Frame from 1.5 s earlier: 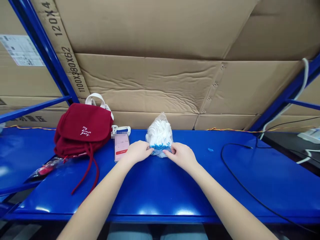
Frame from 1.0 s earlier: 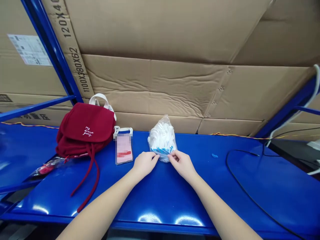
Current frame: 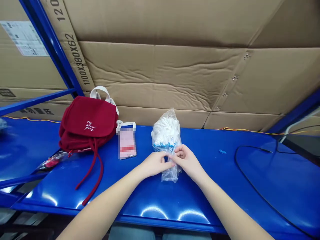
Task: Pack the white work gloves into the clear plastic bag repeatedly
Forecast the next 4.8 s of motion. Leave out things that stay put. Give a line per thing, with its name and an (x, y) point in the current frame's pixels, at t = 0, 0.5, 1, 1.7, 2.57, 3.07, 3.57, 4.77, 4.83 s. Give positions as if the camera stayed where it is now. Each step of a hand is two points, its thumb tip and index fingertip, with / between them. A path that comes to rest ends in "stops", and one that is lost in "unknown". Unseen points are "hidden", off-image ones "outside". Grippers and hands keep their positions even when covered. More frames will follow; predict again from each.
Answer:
bundle of white work gloves with blue cuffs: (166, 133) (166, 133) (166, 133) (168, 133) (169, 135) (168, 139) hidden (188, 142) (188, 142)
clear plastic bag: (167, 142) (171, 143) (170, 141) (168, 136) (172, 139) (175, 143) (177, 148) (151, 128) (154, 130)
left hand: (175, 165)/(171, 164) (169, 153)/(159, 154) (162, 150)/(156, 138) (160, 139)/(164, 146) (161, 140)/(164, 142) (183, 173)/(190, 169) (156, 142)/(158, 131) (126, 119)/(120, 111) (140, 124)/(129, 112)
right hand: (171, 154)/(176, 152) (180, 149)/(183, 147) (185, 150)/(192, 143) (173, 157)/(182, 143) (173, 162)/(167, 158) (167, 155)/(178, 139) unknown

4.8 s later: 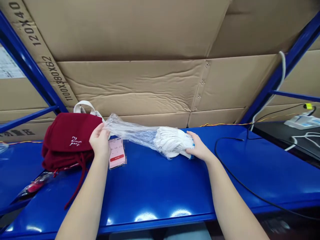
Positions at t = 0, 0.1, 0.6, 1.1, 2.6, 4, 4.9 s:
bundle of white work gloves with blue cuffs: (174, 142) (173, 142) (171, 146) (171, 145) (157, 149) (157, 146) (163, 153)
clear plastic bag: (138, 135) (140, 136) (146, 142) (129, 123) (116, 140) stops
left hand: (112, 129)/(105, 123) (126, 132)/(115, 122) (142, 145)/(142, 146) (127, 133)/(128, 133) (158, 156)/(163, 136) (161, 145)/(155, 137) (159, 157)/(167, 146)
right hand: (187, 149)/(186, 133) (187, 150)/(186, 133) (188, 153)/(181, 136) (187, 152)/(182, 136) (169, 156)/(164, 137) (177, 145)/(178, 147) (179, 142)/(182, 143)

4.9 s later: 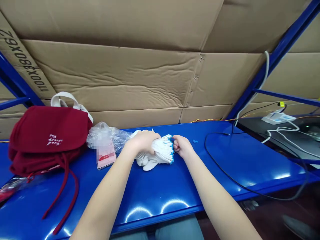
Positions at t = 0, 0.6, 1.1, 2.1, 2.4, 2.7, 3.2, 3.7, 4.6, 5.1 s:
bundle of white work gloves with blue cuffs: (157, 149) (155, 146) (157, 143) (147, 140) (147, 141) (149, 140) (149, 140) (150, 139) (145, 137) (146, 136)
clear plastic bag: (106, 137) (106, 137) (106, 137) (117, 130) (126, 126) (122, 127) stops
left hand: (153, 153)/(160, 142) (149, 147)/(158, 135) (150, 144)/(158, 131) (111, 131)/(114, 128) (131, 136)/(133, 127) (121, 136)/(118, 120) (116, 130)/(109, 123) (147, 151)/(146, 150) (144, 151)/(135, 138) (150, 152)/(135, 137)
right hand: (172, 137)/(175, 138) (174, 138)/(178, 139) (174, 142)/(179, 143) (156, 150)/(160, 130) (156, 150)/(159, 131) (156, 150)/(160, 130) (156, 150)/(163, 128) (161, 139)/(169, 126) (155, 152)/(155, 144) (153, 149)/(155, 144)

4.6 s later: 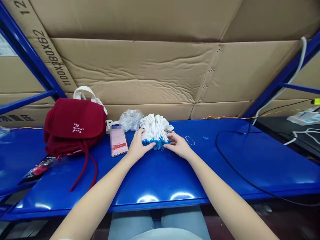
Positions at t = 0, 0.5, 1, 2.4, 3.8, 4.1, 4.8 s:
right hand: (165, 145)/(165, 138) (162, 142)/(165, 137) (163, 141)/(164, 136) (165, 140)/(165, 133) (164, 142)/(165, 131) (158, 146)/(165, 130) (158, 144)/(166, 130)

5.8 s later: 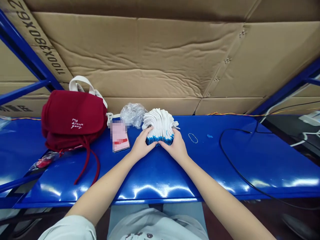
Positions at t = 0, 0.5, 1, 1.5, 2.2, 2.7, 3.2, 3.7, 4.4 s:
left hand: (155, 142)/(153, 127) (156, 142)/(154, 128) (155, 142)/(155, 129) (155, 143)/(155, 129) (157, 142)/(154, 128) (153, 140)/(154, 128) (156, 142)/(157, 129) (153, 139)/(154, 126) (157, 143)/(158, 136)

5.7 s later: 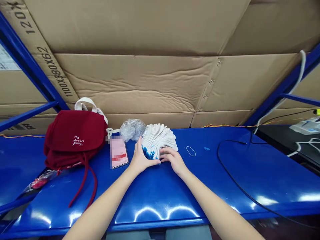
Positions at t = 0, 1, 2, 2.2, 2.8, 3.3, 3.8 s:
bundle of white work gloves with blue cuffs: (158, 140) (159, 143) (159, 144) (159, 143) (162, 142) (164, 141) (165, 141)
thin white rubber band: (191, 151) (184, 142) (182, 147) (178, 147) (168, 149) (161, 150) (166, 151)
left hand: (158, 161)/(141, 137) (157, 160)/(146, 139) (158, 161)/(146, 140) (158, 159)/(146, 140) (163, 163)/(160, 161) (155, 161)/(157, 152) (158, 164)/(163, 151)
right hand: (165, 156)/(161, 153) (188, 143)/(191, 146) (183, 148)/(186, 142) (169, 152)/(168, 152) (157, 158)/(169, 144) (159, 156)/(174, 140) (162, 152)/(178, 139)

